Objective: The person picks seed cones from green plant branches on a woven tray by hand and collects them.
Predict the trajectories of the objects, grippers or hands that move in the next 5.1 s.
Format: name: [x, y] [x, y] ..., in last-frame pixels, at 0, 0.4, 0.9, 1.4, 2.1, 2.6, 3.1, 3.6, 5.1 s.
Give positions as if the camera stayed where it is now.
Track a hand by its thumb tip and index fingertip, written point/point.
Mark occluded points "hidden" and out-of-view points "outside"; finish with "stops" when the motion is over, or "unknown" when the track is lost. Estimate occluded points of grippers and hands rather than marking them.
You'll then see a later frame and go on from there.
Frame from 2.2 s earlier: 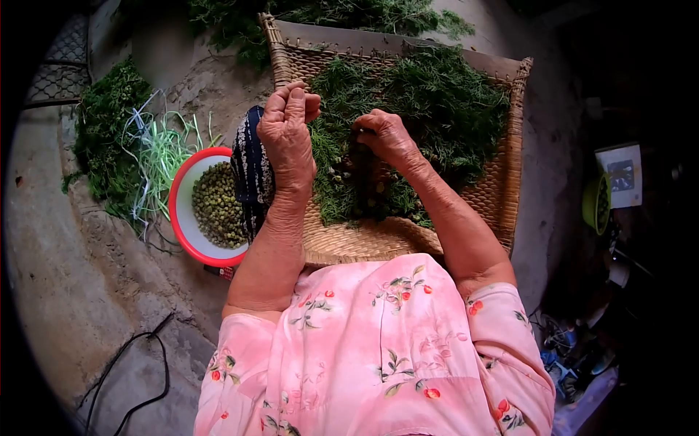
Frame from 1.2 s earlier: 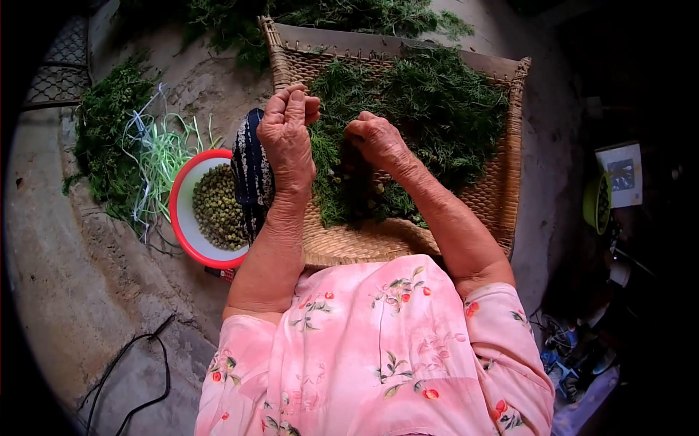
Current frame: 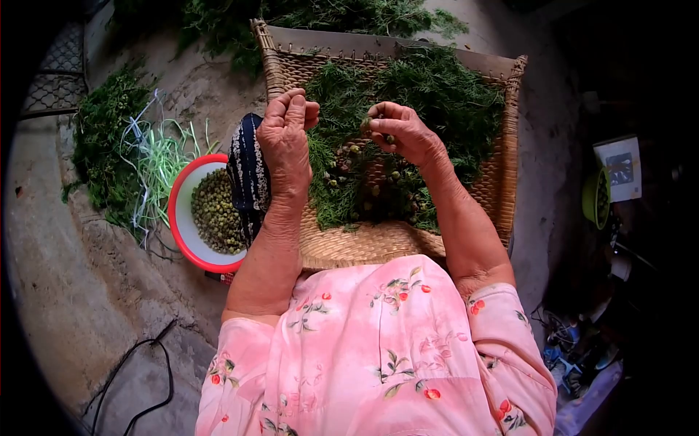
handful of green seed cones: [388, 138] [373, 140] [372, 131] [370, 122] [315, 124] [322, 132] [325, 136] [328, 139] [323, 133]
left hand: [298, 97]/[304, 92] [347, 118]/[349, 111] [327, 104]/[322, 95] [321, 106]/[334, 110] [302, 93]/[321, 97] [315, 99]/[330, 104] [319, 103]/[332, 108] [314, 104]/[330, 117] [314, 102]/[331, 107]
right hand: [370, 126]/[369, 120] [361, 122]/[354, 116] [355, 144]/[355, 135] [366, 102]/[359, 98] [334, 161]/[327, 160] [362, 133]/[360, 124] [353, 145]/[355, 133] [338, 124]/[337, 114] [353, 137]/[354, 128]

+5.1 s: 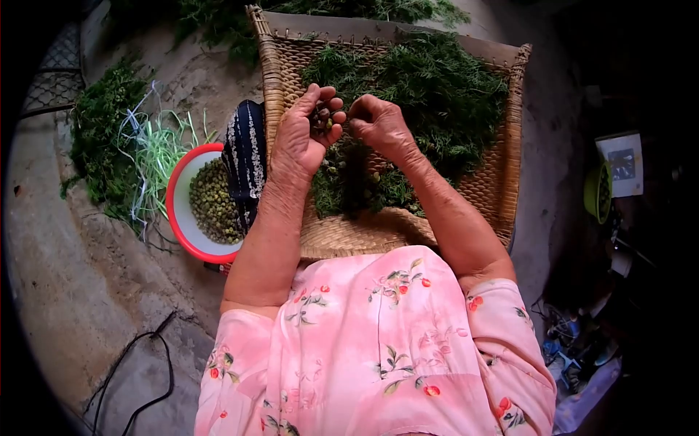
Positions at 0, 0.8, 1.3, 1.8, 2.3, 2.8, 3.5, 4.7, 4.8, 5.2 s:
handful of green seed cones: [321, 119] [324, 123] [320, 116] [325, 123] [323, 119] [323, 118] [322, 119] [301, 108] stops
small clump of green sprigs: hidden hidden hidden hidden hidden hidden [333, 196] [339, 159] [335, 138] [345, 131]
left hand: [311, 86]/[329, 92] [316, 90]/[332, 98] [308, 81]/[327, 88] [317, 89]/[334, 97] [310, 85]/[330, 93] [312, 85]/[330, 93] [313, 85]/[332, 92] [280, 74]/[309, 74] stops
right hand: [352, 122]/[353, 114] [364, 109]/[365, 98] [338, 150]/[341, 139] [363, 102]/[366, 90] [348, 170]/[341, 159] [338, 164]/[338, 152] [328, 168]/[325, 155] [361, 182]/[347, 182] [362, 149]/[343, 140] [366, 135]/[360, 129]

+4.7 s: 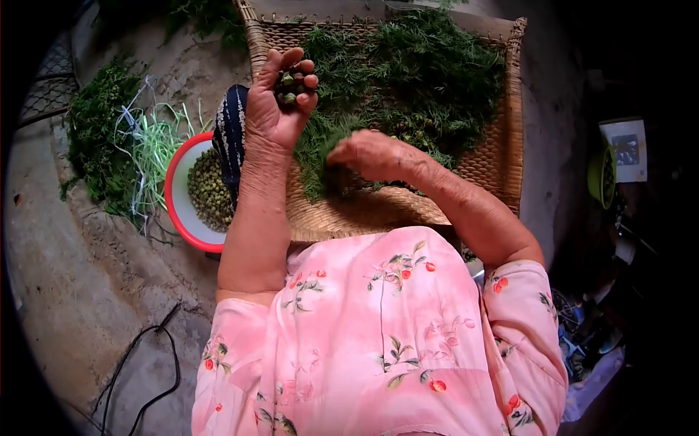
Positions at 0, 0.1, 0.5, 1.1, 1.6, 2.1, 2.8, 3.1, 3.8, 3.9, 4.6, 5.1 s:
handful of green seed cones: [289, 88] [289, 88] [291, 86] [295, 88] [306, 93] [307, 93] [319, 106] [311, 99] [325, 110] [324, 106] [318, 105] [324, 105]
small clump of green sprigs: [333, 140] [328, 117] [338, 110] hidden hidden hidden hidden hidden hidden hidden hidden hidden
left hand: [266, 55]/[296, 53] [267, 53]/[297, 53] [268, 51]/[299, 51] [280, 53]/[305, 54] [296, 57]/[315, 61] [300, 58]/[316, 64] [316, 66]/[331, 80] [307, 63]/[322, 73] [321, 73]/[336, 85] [318, 72]/[333, 83] [313, 73]/[325, 80] [319, 69]/[336, 81]
right hand: [357, 162]/[342, 163] [356, 127]/[335, 119] [360, 113]/[354, 107] [367, 112]/[362, 101] [377, 98]/[371, 92] [366, 110]/[360, 101] [355, 93]/[352, 79] [350, 140]/[350, 134] [361, 89]/[357, 77] [359, 113]/[358, 107] [358, 159]/[356, 158] [387, 114]/[390, 115]

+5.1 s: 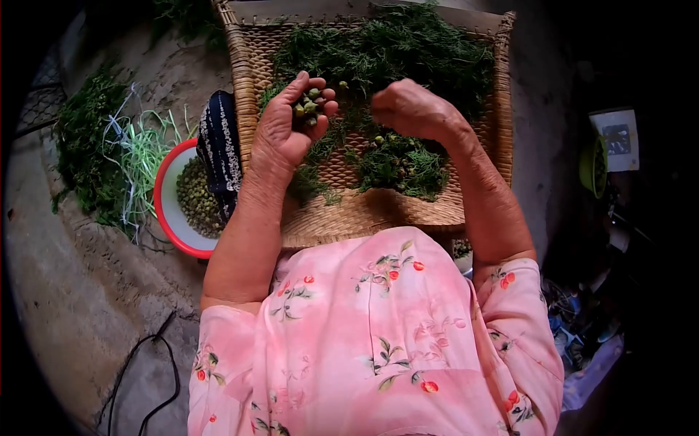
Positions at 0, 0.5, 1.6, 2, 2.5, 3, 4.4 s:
handful of green seed cones: [307, 108] [293, 99] [296, 102] [299, 103] [308, 108] [300, 104] [308, 112]
left hand: [301, 72]/[318, 83] [282, 67]/[298, 73] [287, 70]/[301, 76] [284, 69]/[304, 77] [289, 69]/[313, 80] [289, 69]/[308, 76] [296, 74]/[316, 84]
right hand: [372, 114]/[375, 116] [377, 94]/[373, 93] [345, 89]/[346, 79] [337, 114]/[336, 109] [327, 82]/[323, 65] [357, 151]/[361, 147] [337, 102]/[334, 83]

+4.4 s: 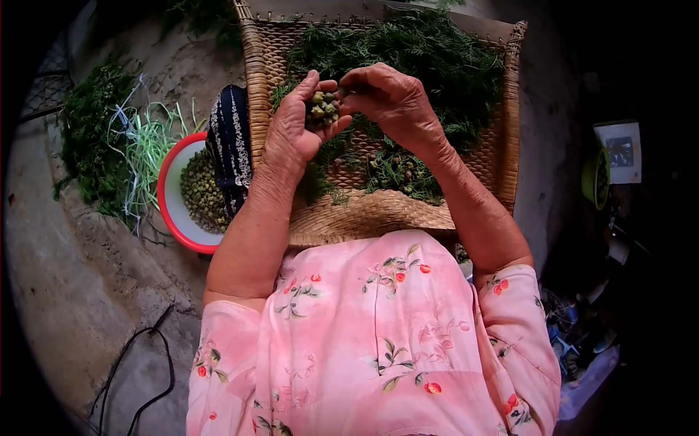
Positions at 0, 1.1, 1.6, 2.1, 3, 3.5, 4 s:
handful of green seed cones: [321, 110] [310, 98] [324, 105] [341, 111] hidden hidden [530, 188]
left hand: [311, 72]/[330, 83] [299, 65]/[318, 72] [313, 70]/[334, 78] [337, 75]/[351, 83] [475, 171]/[466, 143] [468, 223]/[477, 205] [439, 205]/[437, 188]
right hand: [352, 102]/[350, 83] [340, 168]/[335, 161] [357, 92]/[356, 81] [418, 76]/[410, 72] [444, 109]/[408, 105] [425, 128]/[396, 134] [556, 165]/[544, 168]

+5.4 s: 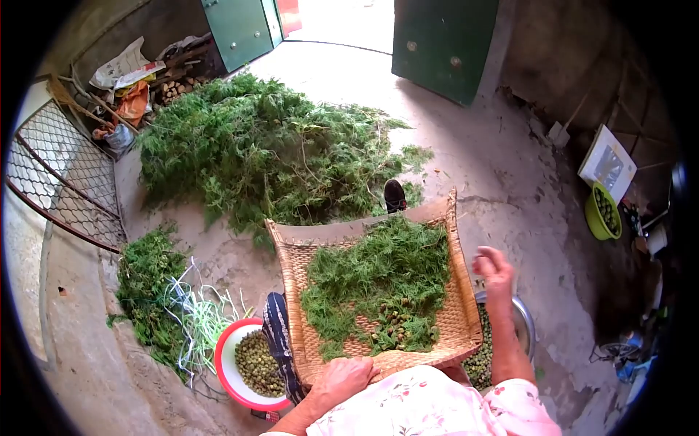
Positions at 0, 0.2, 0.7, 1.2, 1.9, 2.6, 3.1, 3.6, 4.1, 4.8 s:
woven wicker tray: [374, 292] [374, 297] [379, 305] stops
left hand: [379, 371]/[361, 373] [378, 370]/[364, 368] [298, 278]/[287, 267] stops
right hand: [479, 264]/[477, 257] [405, 337]/[400, 332] [386, 316]/[372, 309] [357, 299]/[346, 292] [404, 267]/[400, 258] [407, 268]/[402, 258] [385, 282]/[384, 276] [369, 293]/[370, 286] [381, 278]/[380, 270] [369, 296]/[368, 287]

